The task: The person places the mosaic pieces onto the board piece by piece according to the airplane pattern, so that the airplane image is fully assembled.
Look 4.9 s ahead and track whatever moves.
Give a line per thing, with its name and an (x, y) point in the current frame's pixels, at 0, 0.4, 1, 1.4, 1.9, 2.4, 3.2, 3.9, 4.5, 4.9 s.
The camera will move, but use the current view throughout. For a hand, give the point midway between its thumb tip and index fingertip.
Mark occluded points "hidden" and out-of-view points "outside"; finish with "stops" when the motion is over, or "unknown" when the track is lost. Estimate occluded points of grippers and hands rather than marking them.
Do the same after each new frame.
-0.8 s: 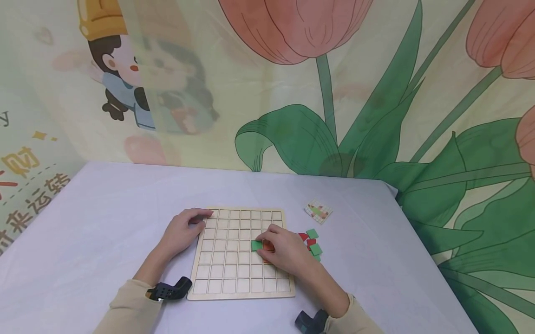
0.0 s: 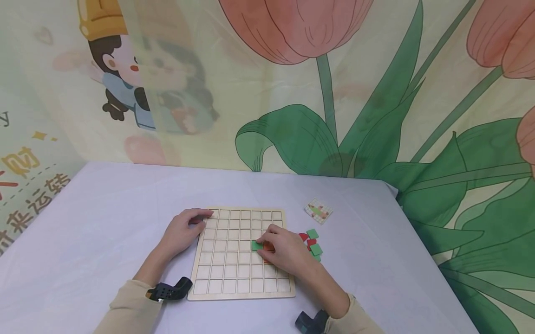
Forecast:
green square tile: (312, 234) (312, 234) (312, 234) (312, 234) (311, 232) (307, 232) (302, 231) stops
red quarter-circle tile: (303, 236) (303, 236) (303, 236) (303, 236) (303, 236) (297, 235) (293, 232) stops
right hand: (256, 249) (258, 251) (289, 228) (306, 233) (307, 236) (301, 235) (296, 235) stops

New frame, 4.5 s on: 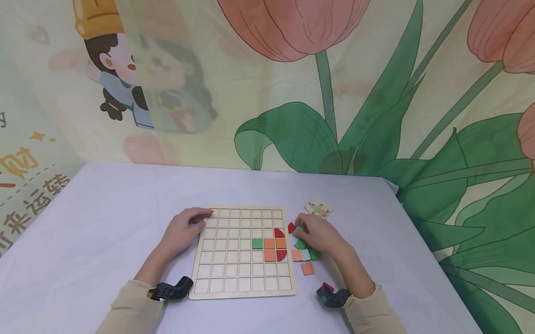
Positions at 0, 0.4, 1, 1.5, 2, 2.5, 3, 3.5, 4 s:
green square tile: (299, 230) (299, 230) (299, 229) (298, 229) (301, 227) (291, 229) (274, 241) (264, 248) (259, 254)
right hand: (293, 233) (293, 233) (293, 232) (290, 232) (292, 233) (287, 230) (272, 242) (262, 248) (258, 253)

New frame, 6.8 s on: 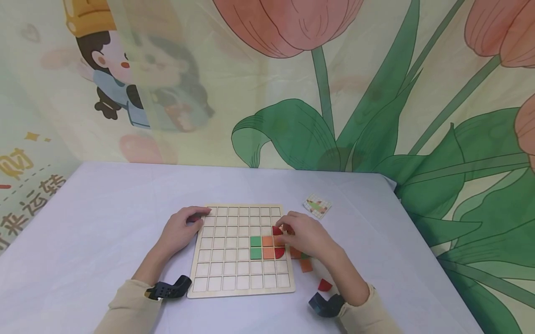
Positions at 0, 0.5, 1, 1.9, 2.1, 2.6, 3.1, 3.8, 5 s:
green square tile: hidden (297, 241) (298, 241) (297, 241) (297, 241) (297, 240) (296, 238) (292, 234) (278, 229)
right hand: (275, 237) (295, 241) (294, 243) (295, 243) (294, 243) (294, 242) (292, 240) (286, 237) (272, 230)

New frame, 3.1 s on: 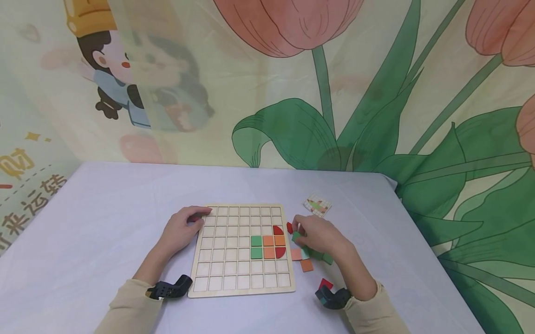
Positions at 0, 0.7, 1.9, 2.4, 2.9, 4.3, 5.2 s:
green square tile: (297, 238) (292, 233) (278, 228) (264, 234) (260, 238) (253, 242) (250, 243)
right hand: (293, 239) (287, 236) (272, 229) (261, 234) (256, 241) (255, 248) (253, 248)

